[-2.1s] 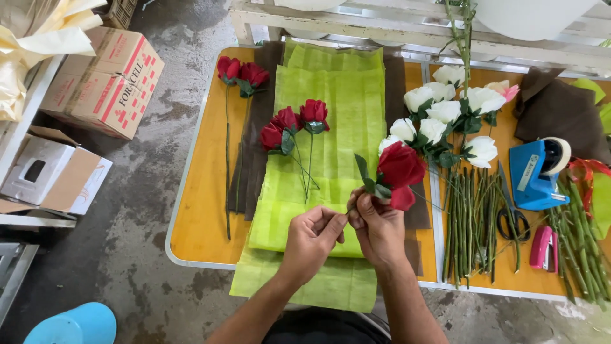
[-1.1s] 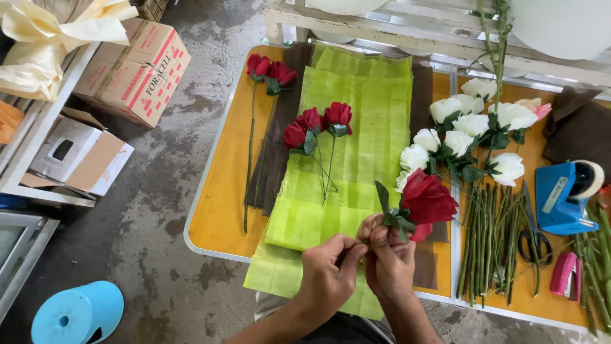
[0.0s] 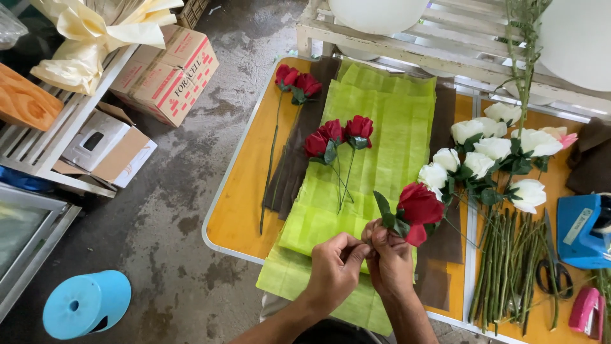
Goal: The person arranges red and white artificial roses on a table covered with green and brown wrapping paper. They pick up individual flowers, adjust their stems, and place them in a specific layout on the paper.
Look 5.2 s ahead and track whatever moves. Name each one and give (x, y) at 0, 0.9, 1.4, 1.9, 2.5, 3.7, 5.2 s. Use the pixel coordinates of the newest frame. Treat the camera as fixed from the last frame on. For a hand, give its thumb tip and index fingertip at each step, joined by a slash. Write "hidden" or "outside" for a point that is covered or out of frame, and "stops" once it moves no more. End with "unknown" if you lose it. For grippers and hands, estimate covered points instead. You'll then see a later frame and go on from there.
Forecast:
red artificial rose: (411, 213) (292, 74) (304, 87) (300, 86) (307, 87) stops
dark green stem stick: hidden hidden hidden hidden hidden (571, 273) (325, 218)
left hand: (371, 248)/(367, 255) (291, 116)/(289, 102) (292, 121)/(288, 116) (289, 119)/(286, 117) (298, 139)/(295, 134) (339, 218)/(338, 209) (325, 202)/(331, 196)
right hand: (375, 228)/(377, 239) (397, 230)/(397, 225) (398, 227)/(396, 224) (401, 230)/(400, 225) (419, 235)/(413, 230) (570, 269)/(574, 260) (344, 179)/(346, 178)

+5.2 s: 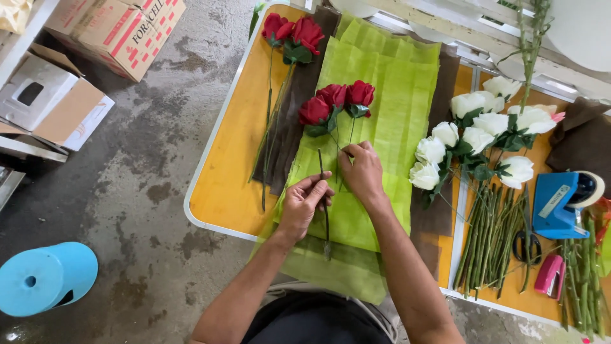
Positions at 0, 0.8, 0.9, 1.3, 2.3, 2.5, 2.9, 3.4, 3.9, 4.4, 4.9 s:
red artificial rose: (319, 118) (433, 131) (452, 162) (522, 197) (560, 231) (559, 230) (557, 237) (537, 209) (506, 153) (475, 149) (474, 145)
dark green stem stick: (324, 199) (334, 192) (344, 203) (362, 236) (379, 247) (378, 247) (372, 247) (370, 251) (383, 249) (389, 249) (376, 261)
left hand: (324, 182)/(330, 175) (336, 197)/(344, 188) (347, 205)/(357, 196) (384, 235)/(393, 221) (396, 247)/(404, 235) (396, 247)/(404, 234) (393, 248)/(403, 234) (397, 248)/(401, 235) (409, 246)/(415, 237) (412, 245)/(415, 252) (404, 238)/(411, 241)
right hand: (340, 155)/(342, 154) (393, 166)/(390, 170) (407, 178)/(402, 179) (431, 213)/(431, 210) (449, 238)/(442, 234) (448, 239)/(443, 234) (442, 236)/(438, 235) (431, 231)/(427, 232) (445, 212)/(445, 212) (432, 210)/(431, 213) (431, 211)/(433, 213)

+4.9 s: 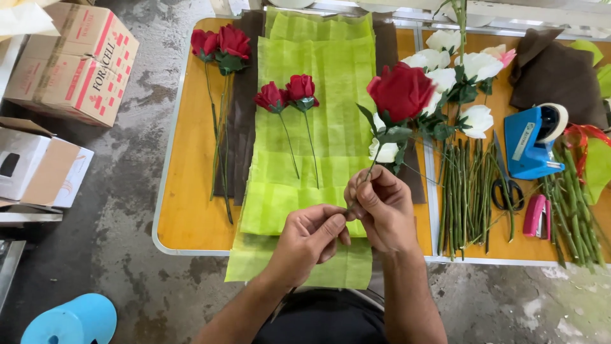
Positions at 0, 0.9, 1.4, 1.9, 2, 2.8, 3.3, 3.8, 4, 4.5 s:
red artificial rose: (395, 108) (386, 115) (412, 118) (433, 136) (432, 137) (417, 144) (409, 140) (403, 144) (401, 147) (413, 150)
dark green stem stick: (320, 248) (314, 247) (310, 224) (304, 235) (304, 235) (293, 232) (290, 246) (293, 248) (295, 249) (291, 242)
left hand: (345, 219)/(355, 219) (337, 204)/(344, 211) (340, 202)/(341, 197) (343, 210)/(342, 202) (343, 210)/(342, 203) (339, 203)/(337, 195) (335, 213)/(335, 209) (335, 213)/(334, 214) (335, 213)/(334, 215) (337, 208)/(336, 205)
right hand: (360, 185)/(365, 187) (348, 179)/(347, 186) (358, 168)/(360, 172) (362, 180)/(360, 183) (362, 180)/(360, 185) (362, 174)/(357, 181) (352, 180)/(350, 193) (349, 183)/(349, 194) (348, 184)/(348, 193) (356, 180)/(356, 187)

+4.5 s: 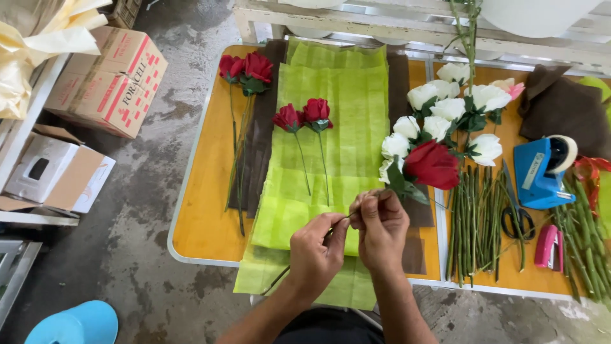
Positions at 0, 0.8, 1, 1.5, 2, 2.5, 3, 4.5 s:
red artificial rose: (423, 172) (409, 168) (430, 177) (407, 171) (395, 165) (400, 150) (378, 151) (235, 62)
dark green stem stick: (304, 253) (318, 250) (309, 251) (307, 256) (319, 246) (322, 240) (313, 244) (228, 167)
left hand: (349, 223)/(347, 221) (350, 222)/(350, 222) (355, 218)/(353, 219) (348, 225)/(346, 230) (346, 217)/(343, 226) (352, 216)/(351, 225) (339, 216)/(339, 224) (237, 116)/(239, 110)
right hand: (368, 198)/(368, 205) (364, 202)/(365, 205) (375, 200)/(373, 204) (362, 204)/(364, 212) (354, 199)/(355, 204) (366, 192)/(369, 193) (348, 193)/(349, 200) (343, 202)/(340, 200)

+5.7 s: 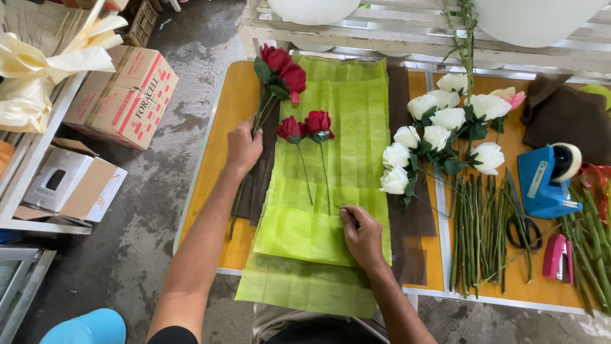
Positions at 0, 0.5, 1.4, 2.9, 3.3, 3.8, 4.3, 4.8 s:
red artificial rose: (270, 67) (270, 79) stops
green stem stick: hidden hidden (537, 242) (569, 222) (541, 226) (524, 245) (525, 238) (538, 223)
left hand: (262, 129)/(256, 115) (270, 140)/(241, 120) (319, 203)/(321, 199) (320, 207)/(321, 199) stops
right hand: (344, 211)/(341, 211) (344, 213)/(343, 210) (537, 224)/(536, 217) (585, 211)/(588, 202) (531, 208)/(538, 206) (512, 233)/(519, 228) (519, 204)/(519, 212) (548, 195)/(542, 200)

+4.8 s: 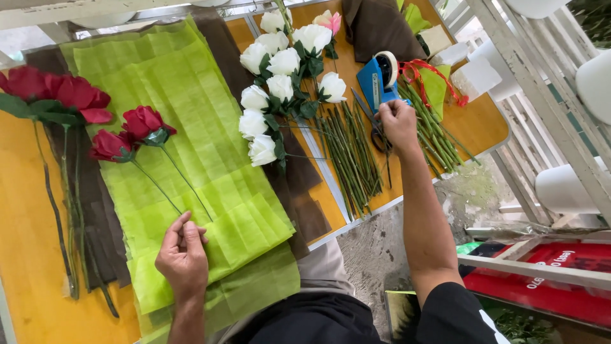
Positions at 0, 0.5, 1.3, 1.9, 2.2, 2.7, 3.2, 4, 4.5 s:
red artificial rose: (152, 132) (152, 132) (152, 132) (152, 132) (152, 132) (140, 107) (138, 126) (98, 160) (98, 160)
green stem stick: (384, 134) (393, 92) (319, 143) (230, 224) (229, 226) (232, 230) (231, 224) (240, 206) (237, 224)
left hand: (190, 226)/(188, 214) (191, 227)/(188, 214) (187, 230)/(187, 218) (153, 209)/(155, 204) (186, 190)/(187, 192) (191, 188)/(194, 186) (193, 196)/(193, 191) (165, 187)/(164, 190) (192, 198)/(192, 194)
right hand: (381, 107)/(379, 113) (396, 87)/(395, 85) (331, 129)/(333, 121) (225, 189)/(225, 184) (222, 192)/(220, 186) (225, 197)/(221, 187) (227, 195)/(227, 177) (221, 191)/(217, 184) (209, 188)/(199, 183)

